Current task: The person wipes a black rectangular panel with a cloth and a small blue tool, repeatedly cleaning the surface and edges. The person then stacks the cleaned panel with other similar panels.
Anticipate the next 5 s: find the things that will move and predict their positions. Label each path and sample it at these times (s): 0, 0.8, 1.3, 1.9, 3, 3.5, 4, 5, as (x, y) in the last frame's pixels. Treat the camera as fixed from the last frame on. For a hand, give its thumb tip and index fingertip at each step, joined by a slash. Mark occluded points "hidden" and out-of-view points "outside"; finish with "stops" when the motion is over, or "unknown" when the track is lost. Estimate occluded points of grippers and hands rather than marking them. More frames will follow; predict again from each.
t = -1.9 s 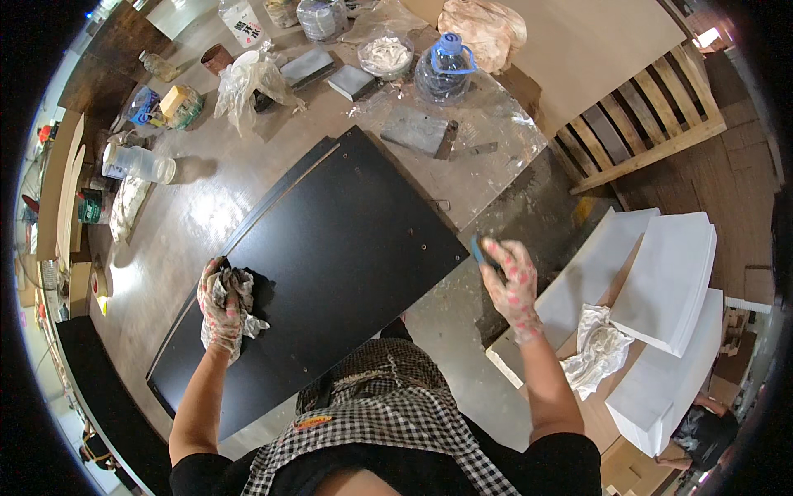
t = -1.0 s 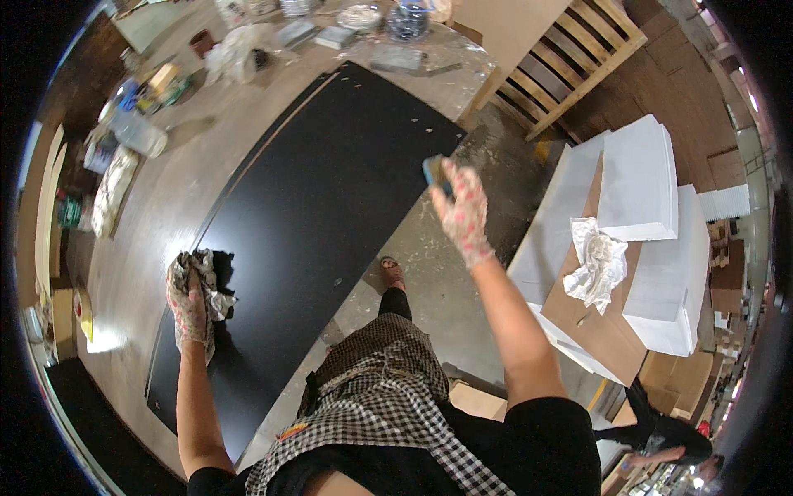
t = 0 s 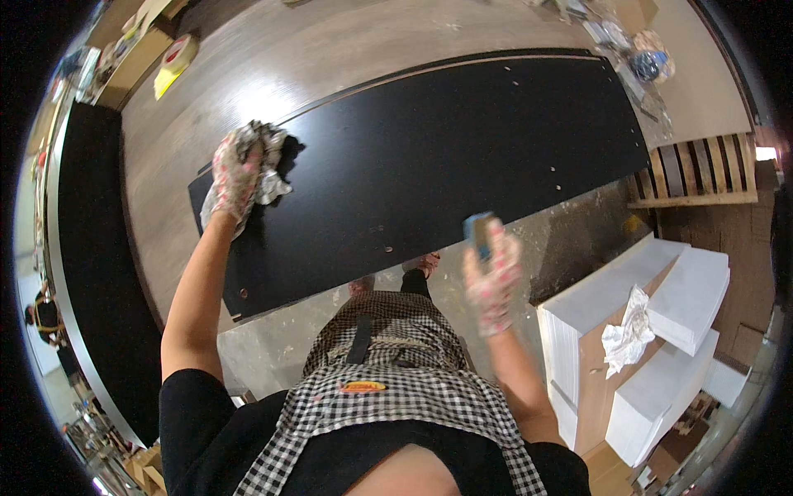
stained white cloth: (258, 167) (246, 171) (237, 179) (209, 184) (572, 83) (439, 113) (140, 202) (206, 338)
small blue scraper: (478, 233) (257, 310) (368, 264) (577, 185) (629, 224) (626, 162) (562, 146) (441, 129)
left hand: (259, 140)/(251, 135) (238, 161)/(227, 146) (232, 163)/(222, 146) (195, 163)/(184, 150) (577, 115)/(589, 83) (453, 140)/(457, 93) (158, 212)/(148, 197) (208, 337)/(201, 333)
right hand: (450, 258)/(473, 228) (267, 327)/(251, 312) (364, 282)/(364, 261) (565, 202)/(582, 183) (627, 232)/(637, 224) (629, 170)/(631, 154) (564, 152)/(568, 129) (446, 132)/(434, 106)

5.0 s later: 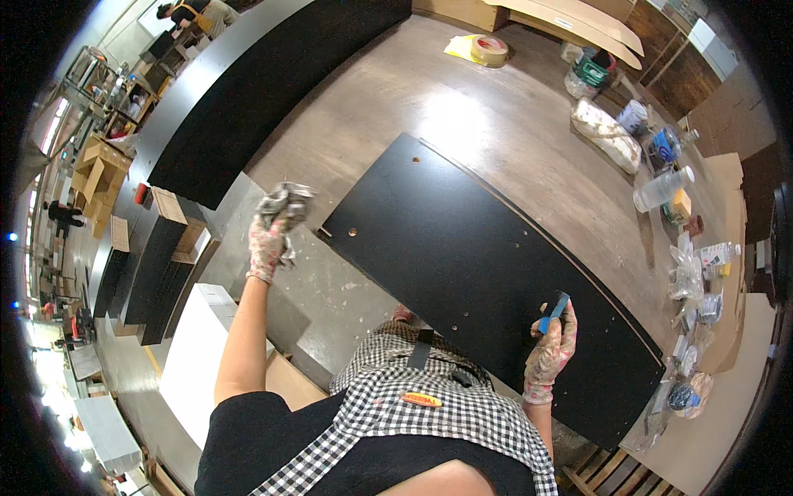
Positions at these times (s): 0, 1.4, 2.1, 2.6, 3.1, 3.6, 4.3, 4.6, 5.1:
stained white cloth: (285, 208) (335, 312) (144, 289) (136, 287) (139, 211) (149, 212) (156, 191) (146, 206) (157, 177)
small blue scraper: (554, 312) (578, 427) (349, 155) (222, 80) (312, 106) (360, 163) (449, 229) (483, 270) (436, 228)
black rectangular panel: (489, 275) (509, 306) (207, 142) (156, 128) (184, 86) (178, 92) (200, 67) (208, 53) (203, 58)
left hand: (288, 210)/(286, 201) (340, 330)/(343, 313) (141, 287)/(145, 276) (132, 285)/(135, 277) (136, 203)/(139, 197) (142, 203)/(145, 196) (147, 182)/(150, 175) (141, 191)/(145, 186) (151, 166)/(156, 164)
right hand: (555, 318)/(565, 298) (577, 430)/(588, 408) (345, 163)/(362, 125) (221, 81)/(227, 75) (303, 106)/(318, 102) (351, 165)/(365, 162) (448, 231)/(451, 226) (481, 266)/(485, 262) (434, 230)/(439, 224)

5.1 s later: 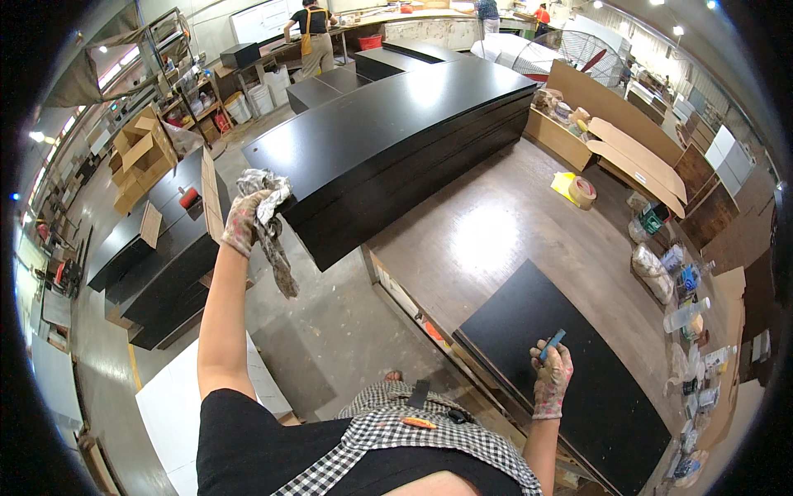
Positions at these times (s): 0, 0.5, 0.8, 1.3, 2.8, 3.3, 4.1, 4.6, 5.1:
stained white cloth: (268, 206) (283, 192) (501, 327) (551, 373) (631, 470) (646, 486) (669, 465) stops
small blue scraper: (551, 343) (577, 403) (578, 407) (611, 403) (650, 453) (662, 465) (680, 452) stops
black rectangular panel: (387, 112) (383, 81) stops
clear plastic jug top with blue cap and handle: (685, 467) (685, 467) (685, 467) (685, 467) (685, 467) (686, 465) (667, 490) stops
left hand: (265, 189)/(270, 190) (282, 188)/(280, 170) (506, 325)/(514, 298) (558, 378)/(571, 352) (653, 454)/(644, 453) (662, 468)/(658, 464) (680, 455)/(679, 447) stops
right hand: (553, 345)/(551, 340) (570, 406)/(579, 398) (571, 414)/(585, 404) (609, 407)/(613, 398) (678, 473)/(687, 470) (691, 462)/(700, 455) (683, 468)/(698, 456) (683, 467)/(686, 465) (684, 469)/(686, 467)

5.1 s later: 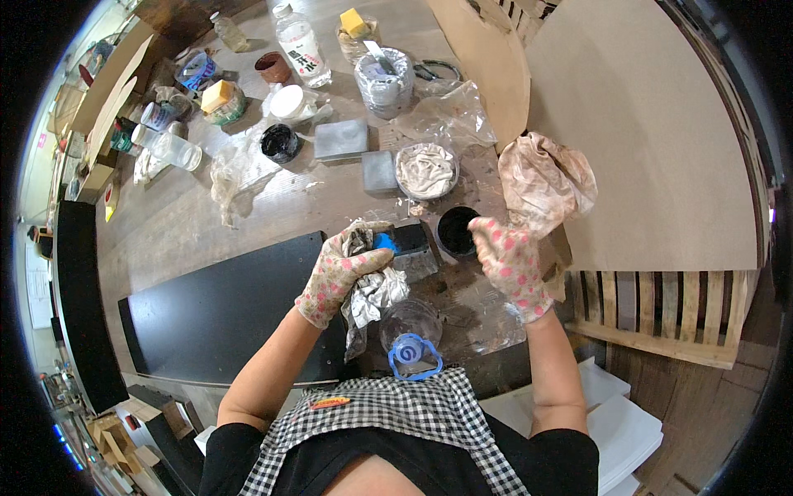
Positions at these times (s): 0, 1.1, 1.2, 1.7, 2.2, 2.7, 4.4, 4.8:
stained white cloth: (375, 290) (399, 291) (402, 293) (405, 294) (397, 297) (370, 298) (326, 331) (341, 338)
small blue scraper: (400, 239) (425, 238) (427, 240) (423, 239) (418, 238) (390, 236) (344, 268) (355, 273)
small metal spatula: (471, 228) (496, 249) (483, 252) (480, 255) (492, 250) (450, 250) (398, 273) (400, 259)
left hand: (387, 253)/(388, 229) (415, 258)/(413, 229) (416, 259)/(414, 230) (414, 258)/(409, 228) (410, 259)/(405, 228) (378, 257)/(373, 226) (323, 291)/(320, 253) (341, 296)/(335, 259)
right hand: (480, 230)/(479, 223) (519, 265)/(517, 249) (511, 267)/(509, 252) (509, 263)/(505, 251) (506, 262)/(500, 252) (466, 266)/(464, 246) (440, 280)/(419, 261) (443, 266)/(423, 258)

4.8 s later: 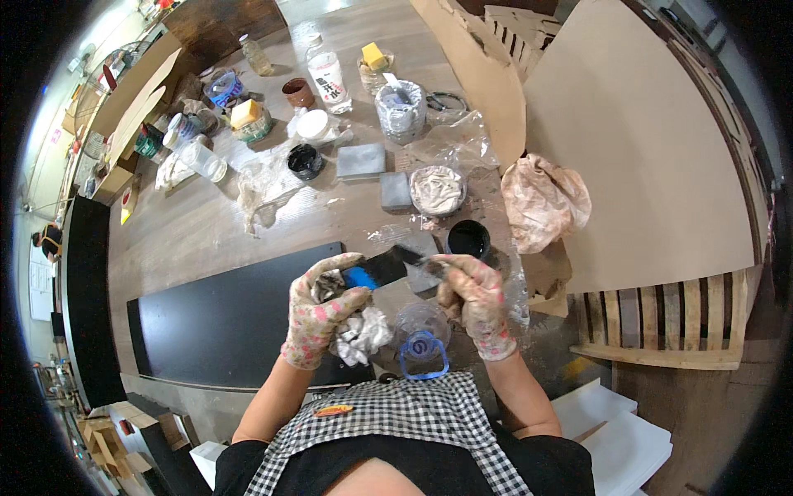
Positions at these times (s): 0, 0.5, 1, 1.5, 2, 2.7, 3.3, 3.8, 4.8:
stained white cloth: (359, 331) (380, 331) (340, 339) (334, 351) (309, 383) (227, 382) (232, 326) (220, 305) (245, 289)
small blue scraper: (375, 272) (387, 269) (339, 277) (329, 290) (304, 326) (228, 341) (389, 325) (368, 334) (392, 384)
black rectangular panel: (233, 320) (233, 320) (233, 320) (233, 320) (233, 320) (233, 320) (233, 320) (273, 309) (285, 310)
clear plastic jug top with blue cap and handle: (423, 337) (423, 337) (423, 337) (472, 295) (469, 240) (462, 249) stops
small metal spatula: (416, 259) (416, 280) (480, 235) (480, 235) hidden hidden hidden hidden hidden
left hand: (362, 292)/(358, 259) (378, 293)/(369, 262) (331, 299)/(321, 271) (321, 309)/(314, 285) (295, 345)/(290, 321) (216, 354)/(228, 331) (231, 309)/(221, 290) (216, 283)/(213, 271) (246, 270)/(244, 251)
right hand: (453, 268)/(435, 263) (440, 287)/(427, 271) (473, 288)/(486, 257) (505, 305)/(514, 269) (490, 226)/(488, 198) (258, 358)/(263, 321) (380, 332)/(389, 319) (358, 347)/(367, 331) (380, 391)/(393, 375)

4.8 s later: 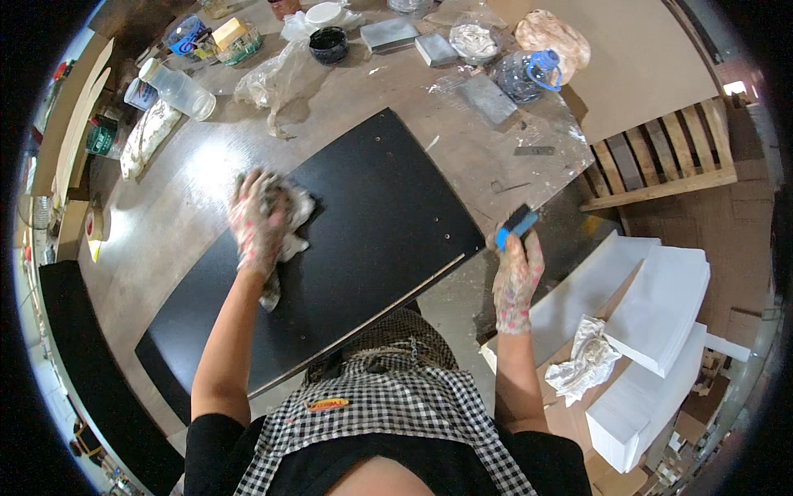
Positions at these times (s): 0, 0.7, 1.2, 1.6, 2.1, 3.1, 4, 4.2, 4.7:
stained white cloth: (284, 221) (248, 243) (240, 238) (240, 237) (243, 238) (215, 271) (191, 295) (166, 320) (167, 318)
small blue scraper: (515, 226) (485, 257) (484, 259) (446, 292) (408, 317) (340, 362) (279, 384) (260, 397) (237, 410)
left hand: (279, 197)/(271, 174) (238, 215)/(233, 199) (231, 213)/(222, 202) (232, 213)/(224, 202) (232, 212)/(224, 202) (201, 256)/(189, 246) (181, 284)/(171, 270) (156, 310)/(149, 300) (157, 312)/(147, 301)
right hand: (510, 237)/(508, 220) (474, 268)/(502, 246) (472, 274)/(500, 252) (438, 306)/(463, 281) (402, 333)/(419, 307) (343, 373)/(342, 355) (280, 394)/(278, 380) (264, 402)/(257, 393) (247, 417)/(231, 405)

